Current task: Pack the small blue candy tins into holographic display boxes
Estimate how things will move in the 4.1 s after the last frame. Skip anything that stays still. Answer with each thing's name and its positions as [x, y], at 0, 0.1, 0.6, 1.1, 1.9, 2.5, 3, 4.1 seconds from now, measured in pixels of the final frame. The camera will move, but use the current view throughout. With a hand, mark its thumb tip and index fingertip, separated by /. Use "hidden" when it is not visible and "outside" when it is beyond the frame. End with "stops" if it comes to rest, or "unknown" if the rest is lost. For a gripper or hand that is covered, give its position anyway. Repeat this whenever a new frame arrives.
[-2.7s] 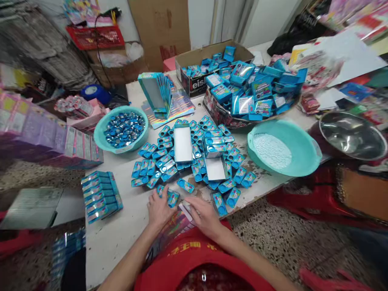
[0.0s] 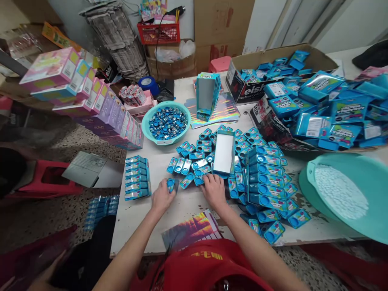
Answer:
stack of blue candy tins: [170, 184] [170, 192] [180, 190] [178, 200] [193, 193] [203, 163] [224, 138] [225, 136]
left hand: [173, 188]/[168, 180] [176, 194]/[167, 184] [193, 187]/[190, 178] [171, 206]/[181, 194] [190, 204]/[196, 184] [203, 172]/[198, 143] [228, 148]/[233, 126] [186, 172]/[177, 155]
right hand: [202, 184]/[202, 179] [201, 185]/[202, 181] [198, 184]/[200, 183] [193, 195]/[198, 180] [196, 189]/[197, 177] [217, 175]/[218, 175] [217, 174]/[218, 174] [212, 169]/[238, 163]

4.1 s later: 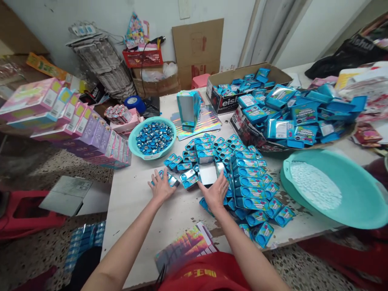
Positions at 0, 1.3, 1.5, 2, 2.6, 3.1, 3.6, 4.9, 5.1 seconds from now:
blue holographic display box: [206, 164] [209, 160] [210, 161] [211, 161] [208, 159] [208, 156] [192, 159] stops
stack of blue candy tins: [205, 151] [205, 151] [205, 151] [205, 151] [205, 151] [206, 143] [190, 148] stops
stack of blue candy tins: [168, 178] [209, 166] [209, 165] [211, 168] [208, 167] [208, 167] [193, 167] [196, 167] [196, 167]
left hand: [176, 184]/[166, 167] [215, 172]/[221, 149] [216, 172]/[222, 151] [216, 176]/[220, 155] [226, 149]/[217, 129] unknown
right hand: [199, 178]/[222, 169] [205, 181]/[221, 170] [204, 180]/[221, 169] [207, 180]/[222, 170] [203, 180]/[219, 171] [202, 178]/[222, 166] [189, 178]/[207, 165] [203, 232]/[200, 234] [202, 230]/[197, 227]

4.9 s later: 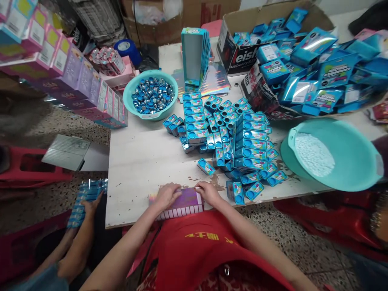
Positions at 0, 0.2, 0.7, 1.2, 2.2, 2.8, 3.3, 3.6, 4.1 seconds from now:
holographic sticker sheet: [179, 204] [179, 203] [177, 204] [178, 200] [178, 200] [174, 200] [173, 202] [173, 201] [172, 194]
holographic sticker strip: hidden hidden [191, 190] [201, 183] [189, 133] [196, 135] stops
holographic sticker strip: hidden hidden hidden hidden hidden hidden hidden [184, 190] [192, 180]
left hand: [181, 191]/[182, 187] [189, 186]/[189, 190] [188, 185]/[189, 189] [200, 184]/[201, 184] [183, 136]/[180, 131] [185, 191]/[186, 192] [183, 187]/[184, 190] [182, 186]/[183, 189] [193, 184]/[196, 183]
right hand: [198, 188]/[195, 190] [197, 187]/[193, 184] [196, 194]/[195, 191] [203, 181]/[205, 185] [199, 129]/[206, 126] [193, 187]/[188, 184] [192, 191]/[188, 186] [192, 194]/[187, 191] [194, 181]/[197, 185]

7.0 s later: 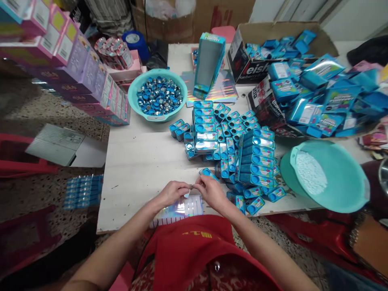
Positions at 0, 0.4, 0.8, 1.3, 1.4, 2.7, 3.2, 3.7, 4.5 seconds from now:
holographic sticker sheet: [179, 210] [179, 210] [179, 210] [179, 210] [179, 210] [179, 210] [179, 210] [179, 210] [169, 211]
holographic sticker strip: [192, 188] [199, 130] [201, 126] stops
holographic sticker strip: hidden hidden hidden hidden hidden [187, 192] [200, 117] [200, 119] [202, 119]
left hand: [190, 189]/[192, 192] [195, 129]/[196, 128] [194, 127]/[194, 123] [192, 142]/[191, 138] [183, 165]/[184, 167] [189, 193]/[189, 196] [194, 119]/[196, 117] [193, 119]/[191, 116] [172, 196]/[173, 198]
right hand: [196, 183]/[197, 186] [204, 128]/[207, 131] [207, 124]/[212, 123] [212, 123]/[218, 120] [219, 135]/[224, 128] [190, 188]/[191, 191] [204, 117]/[205, 120] [206, 116]/[212, 113] [181, 199]/[175, 195]

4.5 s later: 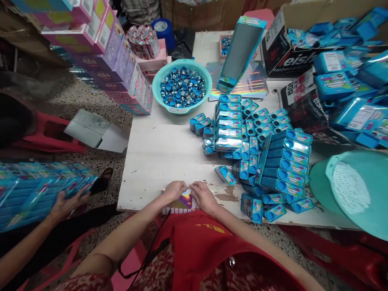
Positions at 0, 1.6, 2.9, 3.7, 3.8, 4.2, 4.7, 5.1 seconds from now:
holographic sticker sheet: [182, 202] [189, 196] [184, 201] [183, 203] [184, 203] [191, 193] stops
holographic sticker strip: [188, 190] [226, 100] [227, 106] stops
holographic sticker strip: hidden hidden hidden [185, 190] [185, 189] [197, 173] [223, 94] [222, 98]
left hand: [185, 188]/[186, 190] [216, 105]/[219, 102] [180, 186]/[181, 190] [180, 186]/[182, 189] [180, 185]/[182, 189] [196, 176]/[195, 180] [218, 95]/[220, 92] [221, 94]/[216, 94]
right hand: [194, 193]/[189, 187] [230, 103]/[233, 103] [189, 197]/[187, 194] [187, 191]/[187, 191] [187, 191]/[187, 192] [200, 169]/[199, 173] [233, 92]/[231, 96] [230, 97]/[229, 100]

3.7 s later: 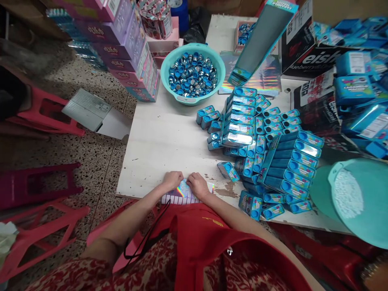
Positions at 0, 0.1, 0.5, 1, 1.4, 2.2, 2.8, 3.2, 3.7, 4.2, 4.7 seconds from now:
blue holographic display box: [240, 117] [240, 117] [240, 117] [240, 117] [240, 117] [237, 120] [159, 137] stops
stack of blue candy tins: [243, 101] [243, 101] [243, 101] [243, 101] [243, 101] [241, 101] [158, 123] stops
stack of blue candy tins: [238, 129] [238, 129] [238, 129] [238, 129] [238, 129] [235, 131] [159, 148] stops
holographic sticker sheet: [184, 194] [185, 195] [197, 186] [197, 186] [197, 186] [197, 186] [197, 186] [191, 192] [190, 198] [197, 198] [199, 195]
holographic sticker strip: [237, 139] [237, 139] [237, 139] [237, 139] [237, 139] [233, 140] [159, 156] [163, 156] stops
holographic sticker strip: [239, 129] [239, 129] [239, 129] [239, 129] [239, 129] [236, 129] [159, 147] stops
holographic sticker strip: [241, 119] [241, 119] [241, 119] [241, 119] [241, 119] [239, 120] [159, 139] stops
holographic sticker strip: [242, 109] [242, 109] [242, 109] [242, 109] [242, 109] [241, 109] [159, 131] stops
holographic sticker strip: [243, 100] [243, 100] [243, 100] [243, 100] [243, 100] [242, 99] [158, 123] stops
holographic sticker strip: [185, 182] [186, 181] [201, 166] [239, 85] [235, 91] [243, 92] [157, 116] stops
left hand: [181, 177]/[182, 181] [181, 177]/[183, 181] [201, 169]/[199, 173] [234, 86]/[236, 82] [237, 85]/[231, 85] unknown
right hand: [188, 183]/[188, 183] [188, 183]/[188, 184] [206, 163]/[204, 166] [250, 84]/[248, 89] [245, 90]/[243, 93] [260, 99]/[243, 100] [165, 135]/[169, 125] [204, 179]/[201, 176] [203, 188]/[203, 189] [197, 190]/[195, 180] [196, 188]/[195, 187]

